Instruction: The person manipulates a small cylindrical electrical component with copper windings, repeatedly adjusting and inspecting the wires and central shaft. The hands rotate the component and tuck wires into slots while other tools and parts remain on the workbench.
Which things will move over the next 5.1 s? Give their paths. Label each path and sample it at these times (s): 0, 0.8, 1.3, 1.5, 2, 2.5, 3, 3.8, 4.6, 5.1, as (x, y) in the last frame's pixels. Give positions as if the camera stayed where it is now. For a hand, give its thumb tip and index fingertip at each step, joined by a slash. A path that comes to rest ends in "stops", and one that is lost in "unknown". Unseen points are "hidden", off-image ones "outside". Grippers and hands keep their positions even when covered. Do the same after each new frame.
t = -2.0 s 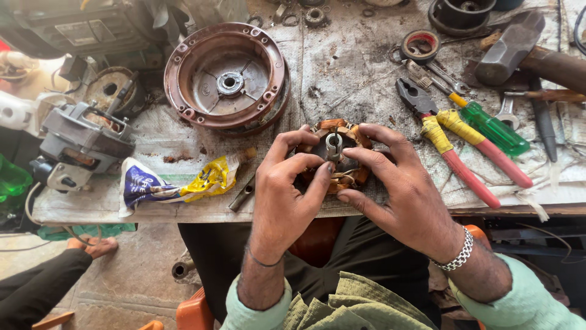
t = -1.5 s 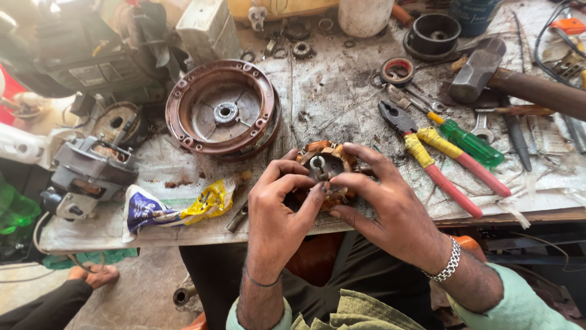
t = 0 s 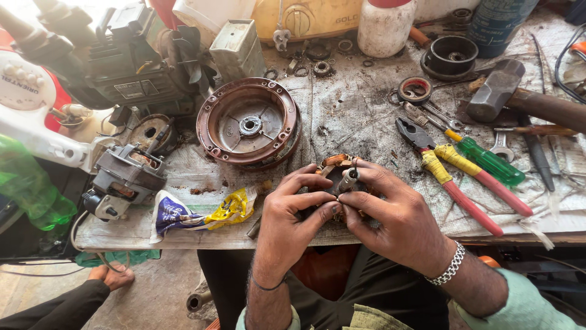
left hand: (336, 209)/(335, 195) (339, 206)/(336, 195) (340, 208)/(341, 195) (343, 210)/(341, 196) (341, 207)/(340, 196) (341, 206)/(338, 197) (347, 199)/(339, 198) (346, 199)/(344, 192) (347, 195)/(337, 193) (345, 206)/(342, 194)
right hand: (348, 212)/(344, 195) (355, 204)/(354, 190) (357, 202)/(358, 188) (356, 207)/(355, 192) (357, 213)/(353, 193) (358, 208)/(353, 191) (361, 202)/(359, 190) stops

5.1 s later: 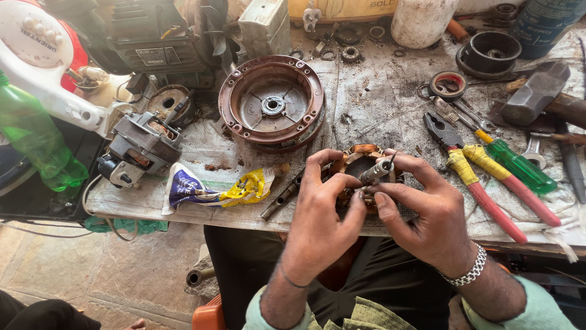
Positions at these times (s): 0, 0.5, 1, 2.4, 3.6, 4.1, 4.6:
left hand: (359, 198)/(356, 186) (349, 192)/(357, 182) (361, 190)/(359, 172) (357, 190)/(359, 163) (357, 190)/(358, 167) (357, 184)/(354, 172) (357, 188)/(350, 177)

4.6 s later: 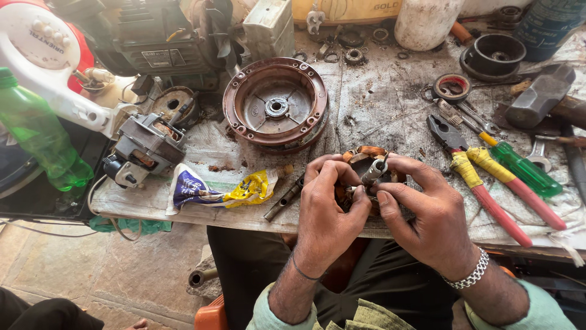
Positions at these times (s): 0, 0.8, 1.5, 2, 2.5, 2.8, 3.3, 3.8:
left hand: (361, 190)/(353, 179) (362, 187)/(353, 187) (364, 191)/(357, 184) (361, 192)/(358, 186) (363, 191)/(357, 189) (358, 189)/(350, 192) (380, 196)/(363, 166) (372, 205)/(368, 161)
right hand: (382, 195)/(382, 183) (382, 194)/(381, 179) (389, 192)/(386, 177) (383, 201)/(381, 183) (383, 202)/(380, 184) (396, 193)/(388, 179) (394, 189)/(392, 162) (386, 193)/(384, 158)

